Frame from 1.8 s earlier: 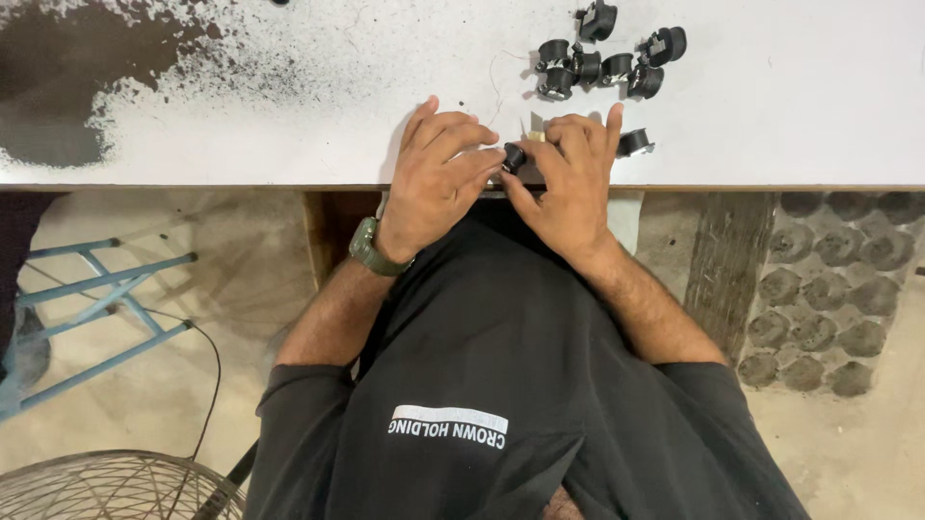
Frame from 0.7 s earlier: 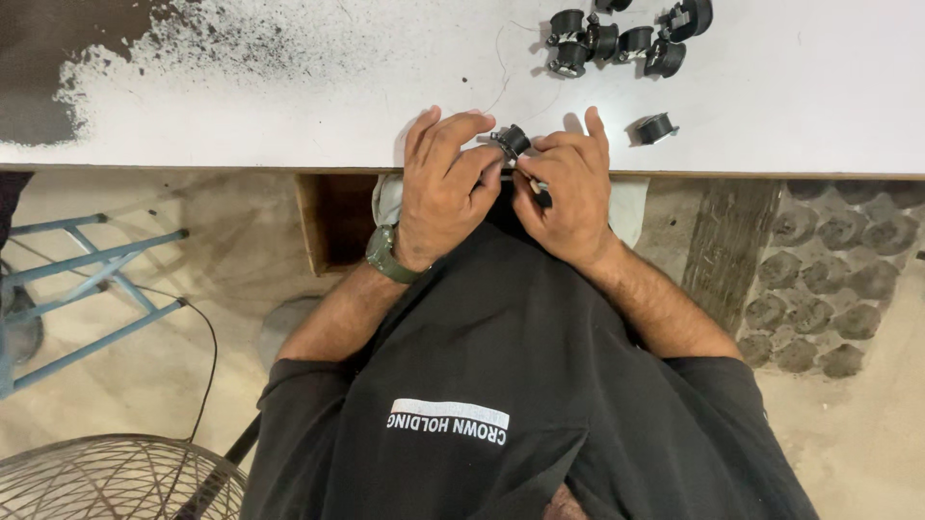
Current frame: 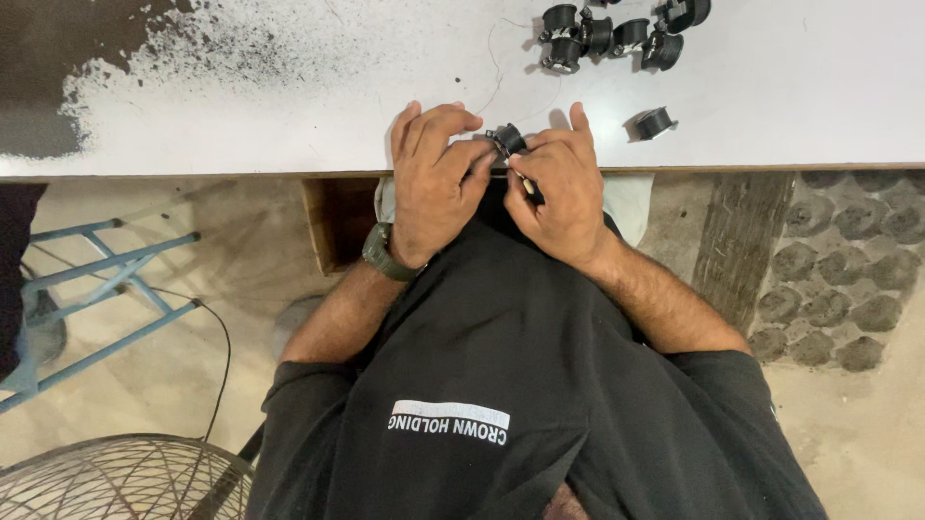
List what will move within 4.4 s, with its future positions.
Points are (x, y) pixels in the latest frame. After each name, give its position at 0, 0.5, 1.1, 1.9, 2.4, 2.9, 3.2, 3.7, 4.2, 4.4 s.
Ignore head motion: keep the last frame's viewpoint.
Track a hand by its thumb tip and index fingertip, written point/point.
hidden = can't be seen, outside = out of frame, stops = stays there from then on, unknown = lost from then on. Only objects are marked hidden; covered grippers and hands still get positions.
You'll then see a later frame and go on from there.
small blade with taped handle: (525, 181) (530, 146) (538, 100) (526, 113) (522, 113) (521, 174) (520, 174) (629, 133) outside outside
small black coil bobbin: (507, 142) (502, 147) (497, 115) (494, 133) (493, 138) (505, 135) (509, 137) (546, 45) hidden hidden
bunch of black coil bobbins: (620, 33) (620, 33) (620, 33) (620, 33) (620, 33) (620, 33) (620, 33) (625, 17) outside hidden
left hand: (487, 157)/(485, 148) (485, 160)/(485, 154) (520, 110)/(509, 105) (464, 146)/(465, 138) (468, 141)/(465, 132) (486, 147)/(476, 140) (488, 150)/(478, 146) (566, 149)/(577, 44) outside (513, 163)/(542, 90)
right hand: (517, 172)/(517, 165) (516, 173)/(509, 174) (509, 150)/(527, 116) (494, 154)/(514, 131) (496, 159)/(513, 129) (510, 170)/(517, 157) (514, 168)/(515, 158) (622, 131)/(643, 123) outside (602, 4)/outside

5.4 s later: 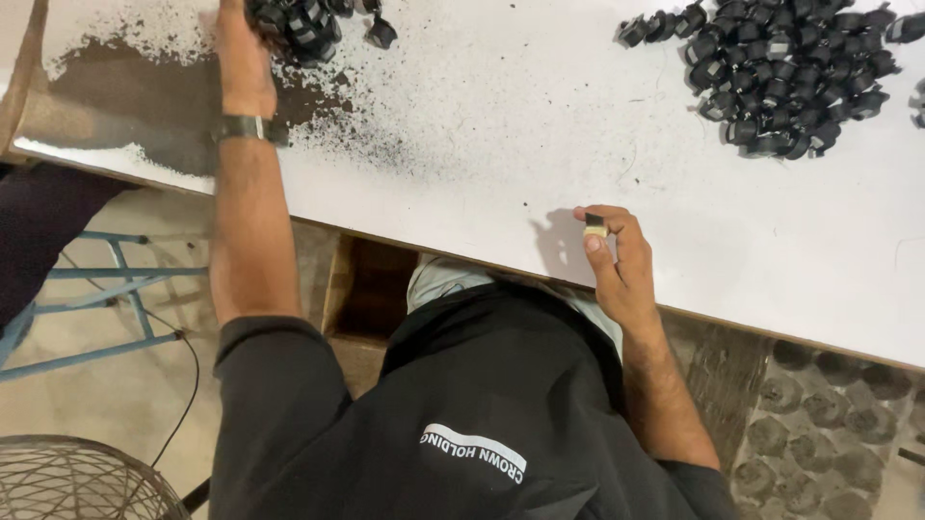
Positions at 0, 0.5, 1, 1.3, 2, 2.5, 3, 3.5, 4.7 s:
small blade with taped handle: (596, 227) (614, 237) (626, 244) (619, 258) (574, 270) (570, 267) (569, 271) (581, 264) (566, 267)
black ring-shaped stator: (289, 20) (415, 87) (493, 161) (549, 239) (549, 244) (546, 244) (542, 245) (546, 246) (551, 250)
left hand: outside (440, 119)/(409, 41) (502, 208)/(510, 114) (554, 280)/(577, 193) (546, 248)/(549, 235) (546, 251)/(545, 242) (541, 253)/(538, 244) (540, 247)/(537, 226) (534, 240)/(540, 229)
right hand: (595, 236)/(592, 224) (607, 246)/(607, 241) (620, 256)/(646, 247) (612, 267)/(636, 260) (566, 265)/(576, 255) (563, 264)/(572, 255) (561, 267)/(568, 257) (573, 259)/(584, 252) (556, 261)/(565, 254)

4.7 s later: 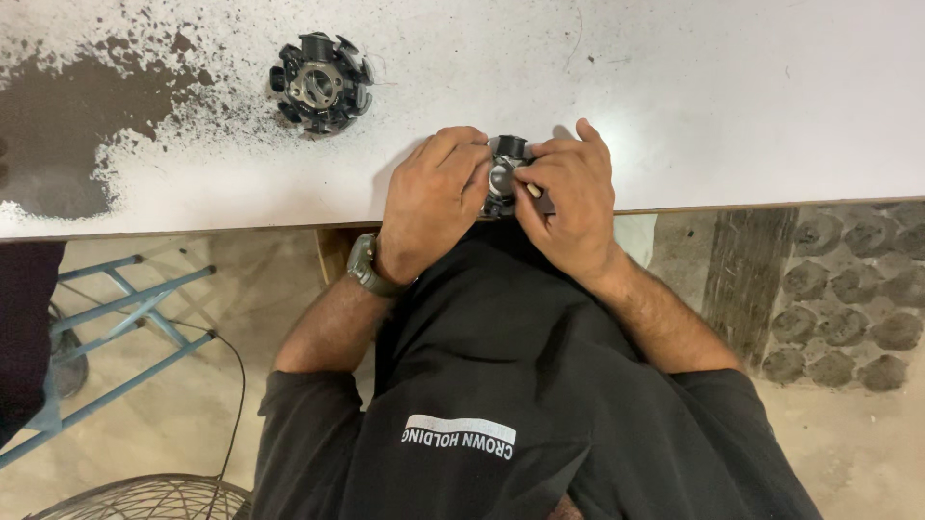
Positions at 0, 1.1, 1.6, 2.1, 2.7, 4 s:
small blade with taped handle: (530, 188) (659, 120) (601, 167) (544, 197) (542, 190) (549, 178)
black ring-shaped stator: (503, 176) (628, 115) (715, 61) stops
black ring-shaped stator: (319, 84) (322, 66) (506, 176) stops
left hand: (484, 167)/(486, 152) (378, 90)/outside (527, 215)/(534, 126) (505, 177)/(500, 165) (511, 176)/(505, 167) (502, 171)/(489, 149)
right hand: (518, 181)/(523, 174) (643, 112)/(652, 109) (599, 177)/(618, 169) (534, 189)/(537, 180) (533, 184)/(537, 174) (543, 173)/(548, 162)

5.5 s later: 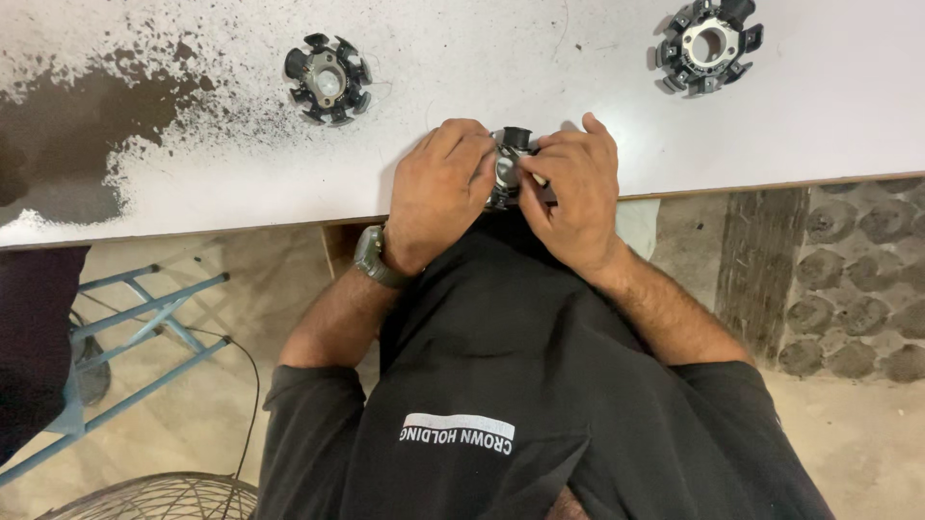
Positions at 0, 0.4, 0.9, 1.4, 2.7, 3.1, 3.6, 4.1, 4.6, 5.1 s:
small blade with taped handle: (536, 176) (525, 176) (564, 153) (606, 130) (518, 185) (517, 185) (518, 182) (518, 182) (526, 175) (526, 172)
black ring-shaped stator: (504, 169) (508, 172) (516, 175) (579, 124) (620, 80) stops
black ring-shaped stator: (327, 79) (327, 79) (327, 79) (327, 79) (477, 168) stops
left hand: (490, 158)/(489, 144) (487, 167)/(487, 151) (495, 175)/(494, 160) (385, 86)/(289, 29) (476, 171)/(475, 153) (481, 183)/(478, 172) (480, 167)/(473, 165) (468, 158)/(460, 154) (480, 158)/(469, 142) (464, 157)/(465, 142)
right hand: (524, 172)/(526, 162) (522, 176)/(523, 166) (532, 176)/(527, 170) (592, 121)/(595, 114) (514, 183)/(516, 172) (509, 181)/(512, 171) (510, 183)/(514, 169) (515, 178)/(515, 169) (515, 172)/(519, 157) (514, 168)/(516, 157)

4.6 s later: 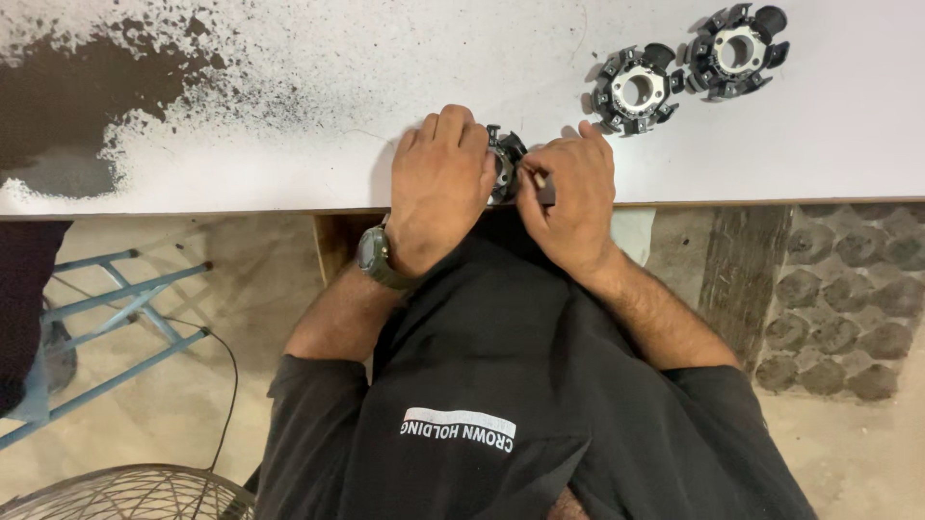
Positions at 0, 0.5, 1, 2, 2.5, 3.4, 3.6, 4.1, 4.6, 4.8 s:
small blade with taped handle: (536, 178) (536, 175) (530, 189) (681, 163) (770, 148) (751, 133) (713, 117) (676, 113) (623, 148) (599, 158)
black ring-shaped stator: (636, 90) (636, 90) (636, 90) (636, 90) (650, 85) (847, 10) stops
black ring-shaped stator: (490, 165) (495, 170) (501, 177) (499, 177) (674, 55) (857, 5) stops
black ring-shaped stator: hidden hidden hidden hidden outside outside outside (355, 94) (541, 147) (544, 152)
black ring-shaped stator: hidden hidden hidden hidden (290, 18) (290, 18) (290, 18) (365, 104) (362, 122) (362, 122)
left hand: (491, 158)/(481, 141) (476, 156)/(479, 141) (484, 163)/(487, 144) (504, 187)/(487, 147) (651, 136)/(698, 34) (350, 106)/(336, 92) outside (406, 139)/(373, 34) (556, 196)/(567, 93) (549, 176)/(558, 132)
right hand: (525, 174)/(532, 160) (524, 170)/(528, 159) (521, 182)/(525, 172) (528, 183)/(530, 177) (761, 160)/(788, 159) (745, 147)/(771, 142) (710, 137)/(737, 126) (677, 131)/(703, 118) (623, 161)/(643, 144) (597, 165)/(613, 150)

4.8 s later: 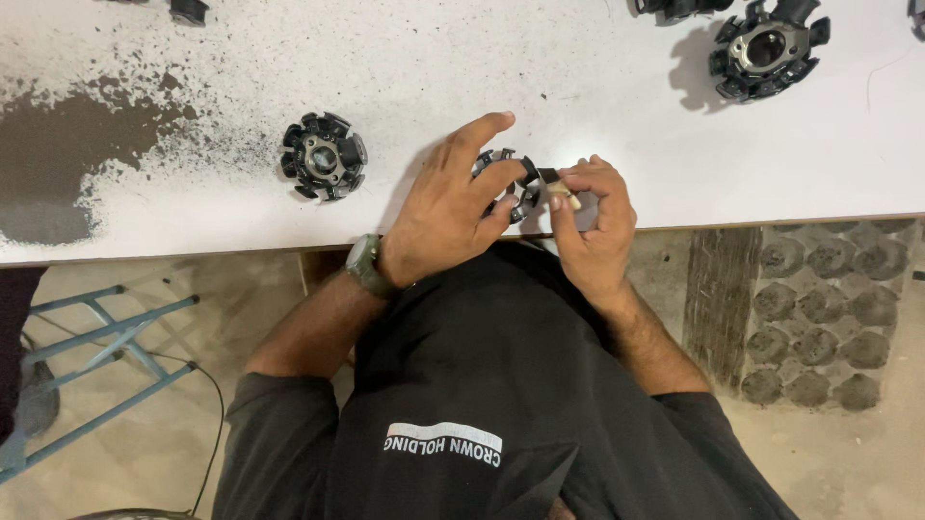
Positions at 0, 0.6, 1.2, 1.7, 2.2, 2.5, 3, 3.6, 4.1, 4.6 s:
small blade with taped handle: (559, 188) (536, 211) (537, 212) (533, 208) (542, 204) (533, 211) (532, 220) (532, 223) (526, 224) (556, 206)
black ring-shaped stator: (503, 186) (503, 189) (502, 191) (498, 190) (496, 194) (501, 196) (503, 200) (503, 203) (502, 202) (534, 192)
left hand: (511, 207)/(515, 167) (502, 197)/(500, 182) (501, 196)/(495, 188) (500, 193)/(494, 177) (483, 186)/(486, 175) (491, 184)/(491, 169) (484, 197)/(485, 180) (488, 197)/(487, 181) (483, 202)/(481, 189) (439, 197)/(412, 157)
right hand: (558, 195)/(571, 181) (526, 207)/(533, 194) (525, 207)/(535, 195) (526, 205)/(530, 194) (529, 196)/(537, 186) (523, 204)/(528, 196) (520, 212)/(524, 205) (520, 214)/(525, 210) (514, 213)/(518, 209) (545, 193)/(550, 186)

